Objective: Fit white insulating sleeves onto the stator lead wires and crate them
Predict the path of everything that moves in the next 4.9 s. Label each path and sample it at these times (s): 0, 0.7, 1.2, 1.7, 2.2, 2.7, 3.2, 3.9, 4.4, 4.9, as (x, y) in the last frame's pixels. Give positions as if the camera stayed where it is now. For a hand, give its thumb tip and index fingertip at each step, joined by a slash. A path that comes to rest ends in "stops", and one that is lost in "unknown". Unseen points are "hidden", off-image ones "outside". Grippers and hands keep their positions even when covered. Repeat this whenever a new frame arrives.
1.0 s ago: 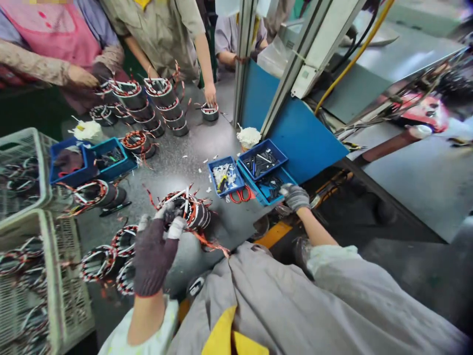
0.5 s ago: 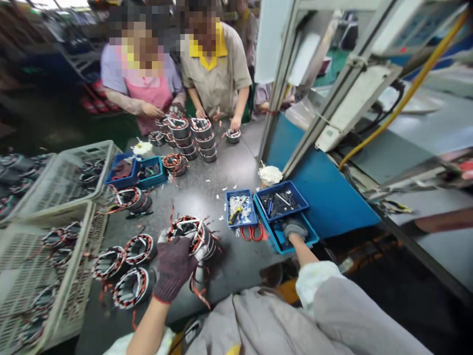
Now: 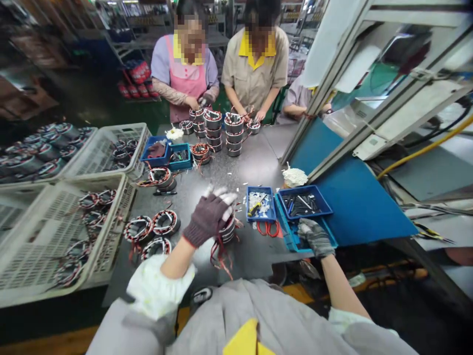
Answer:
left hand: (225, 208)/(232, 198) (217, 202)/(220, 196) (220, 205)/(221, 201) (223, 201)/(221, 197) (223, 201)/(220, 197) (223, 207)/(224, 203) (201, 210)/(202, 211) (220, 201)/(221, 197) (220, 200)/(220, 197) (220, 198)/(218, 194)
right hand: (297, 219)/(295, 220) (245, 201)/(243, 200) (243, 202)/(238, 197) (325, 229)/(322, 227) (306, 230)/(307, 228) unknown

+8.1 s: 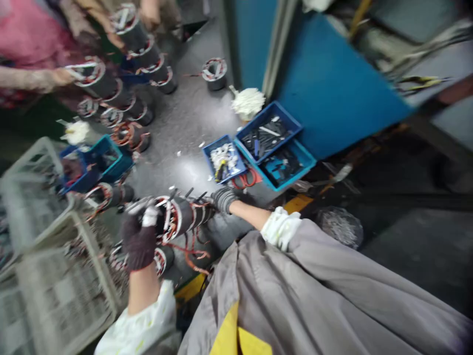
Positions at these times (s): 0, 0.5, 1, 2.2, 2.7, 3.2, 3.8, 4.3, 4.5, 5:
wound stator with red lead wires: (170, 219) (172, 215) (174, 215) (179, 216) (181, 215) (182, 213) (163, 229) (167, 226) (167, 222) (173, 220)
left hand: (156, 207)/(156, 201) (158, 204)/(156, 199) (157, 205)/(155, 200) (159, 206)/(159, 201) (165, 206)/(164, 201) (171, 202)/(167, 200) (145, 260)/(156, 244) (157, 239)/(162, 226) (158, 234)/(160, 225) (162, 223)/(149, 210)
right hand: (207, 203)/(215, 203) (287, 154)/(287, 157) (280, 155)/(284, 158) (217, 201)/(214, 201) (215, 189)/(220, 194) (132, 197)/(140, 194) (175, 244)/(169, 233) (173, 208)/(173, 209) (173, 239)/(172, 230) (174, 192)/(175, 191)

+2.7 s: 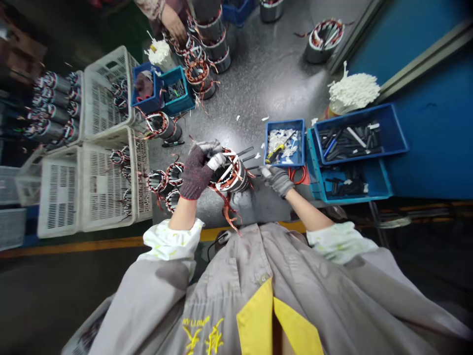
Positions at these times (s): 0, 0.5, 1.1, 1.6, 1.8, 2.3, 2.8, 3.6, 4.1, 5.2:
wound stator with red lead wires: (227, 171) (227, 170) (214, 173) (217, 173) (218, 169) (224, 170) (222, 172) (233, 171) (234, 170) (202, 154)
left hand: (221, 155)/(219, 150) (225, 154)/(220, 151) (193, 191)/(205, 184) (204, 180)/(209, 171) (203, 176)/(206, 169) (212, 168)/(205, 151) (207, 168)/(191, 153) (234, 180)/(239, 182) (237, 182)/(241, 183) (203, 166)/(202, 164)
right hand: (260, 164)/(259, 171) (194, 132)/(198, 133) (220, 192)/(215, 180) (240, 159)/(232, 161) (217, 187)/(216, 180) (246, 144)/(240, 144) (204, 154)/(208, 156) (202, 135)/(219, 136) (220, 98)/(239, 121) (230, 184)/(234, 186)

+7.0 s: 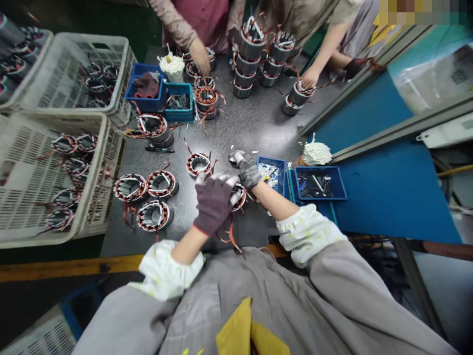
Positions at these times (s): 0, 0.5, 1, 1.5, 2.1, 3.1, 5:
wound stator with red lead wires: (231, 194) (203, 191) (193, 194) stops
left hand: (236, 193)/(233, 181) (205, 192)/(202, 194) (207, 200)/(208, 193) (212, 206)/(218, 201) (214, 204)/(217, 195) (214, 204)/(215, 197) (221, 198)/(215, 189)

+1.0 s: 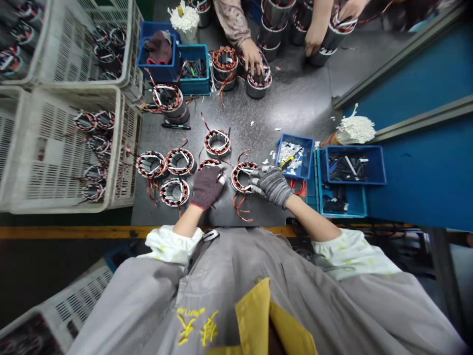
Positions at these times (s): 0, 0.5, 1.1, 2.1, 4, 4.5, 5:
left hand: (225, 179)/(226, 172) (230, 186)/(236, 180) (232, 184)/(235, 174) (232, 184)/(233, 177) (239, 178)/(233, 168) (251, 169)/(252, 168) (256, 192)/(254, 181)

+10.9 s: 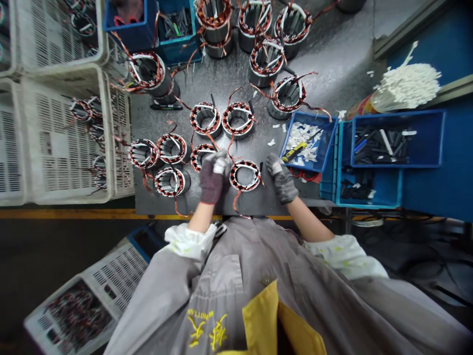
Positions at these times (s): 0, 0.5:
left hand: (221, 160)/(223, 155) (238, 189)/(238, 177)

